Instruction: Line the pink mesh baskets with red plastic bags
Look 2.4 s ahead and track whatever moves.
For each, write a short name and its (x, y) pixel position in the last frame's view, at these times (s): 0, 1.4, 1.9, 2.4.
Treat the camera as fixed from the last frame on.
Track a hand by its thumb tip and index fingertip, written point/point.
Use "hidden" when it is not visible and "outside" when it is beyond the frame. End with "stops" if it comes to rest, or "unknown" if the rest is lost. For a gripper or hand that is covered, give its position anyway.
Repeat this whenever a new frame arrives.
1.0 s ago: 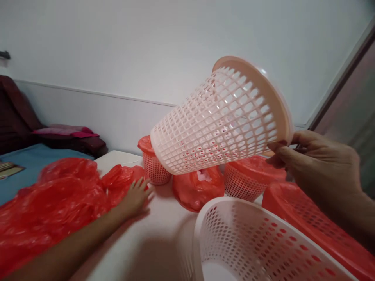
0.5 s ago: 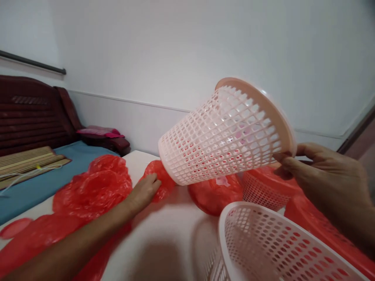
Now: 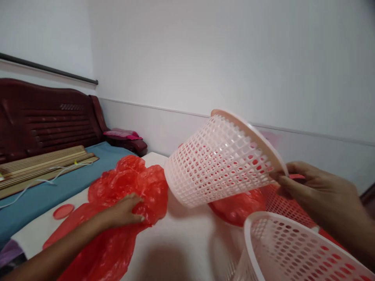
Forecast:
pink mesh basket: (223, 160) (206, 201) (206, 200) (205, 198)
large crumpled red plastic bag: (97, 246) (95, 227) (106, 221) (116, 215)
right hand: (270, 172)/(273, 175) (224, 223)/(220, 226) (222, 217)/(225, 222) (227, 221)/(225, 223)

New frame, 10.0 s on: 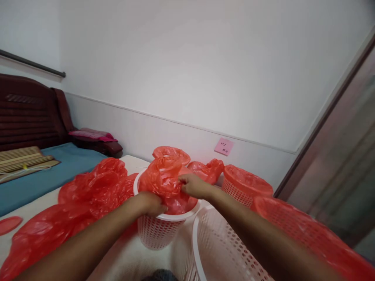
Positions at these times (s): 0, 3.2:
pink mesh basket: (164, 215) (164, 222)
red plastic bag with white filling: (165, 183) (167, 191)
pale pink mesh basket: (229, 250) outside
left hand: (168, 205)/(162, 211) (140, 204)/(138, 199)
right hand: (184, 189)/(181, 188) outside

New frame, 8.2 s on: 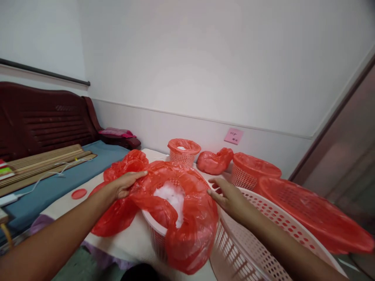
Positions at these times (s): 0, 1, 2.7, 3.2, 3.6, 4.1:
pink mesh basket: (170, 222) (176, 222) stops
red plastic bag with white filling: (176, 211) (176, 204) (176, 203) (174, 199) (176, 203) (180, 210)
left hand: (148, 174)/(149, 180) (170, 173)/(164, 176) (153, 175)/(151, 177) (150, 210)/(160, 196) (138, 225)/(149, 221) (148, 238)/(153, 234)
right hand: (208, 191)/(206, 184) (202, 177)/(202, 177) (203, 178)/(205, 180) (203, 225)/(200, 214) (212, 236)/(210, 241) (214, 252)/(203, 238)

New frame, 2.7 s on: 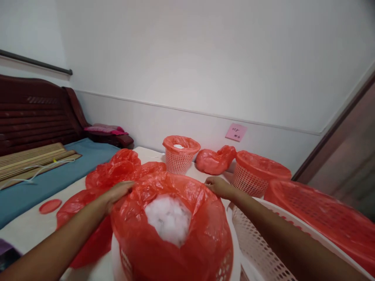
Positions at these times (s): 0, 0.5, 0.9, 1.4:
red plastic bag with white filling: (171, 222) (167, 233) (170, 238) (176, 242)
left hand: (140, 186)/(138, 188) (128, 252)/(144, 230) outside/(123, 279) outside
right hand: (206, 186)/(208, 188) outside/(210, 260) outside outside

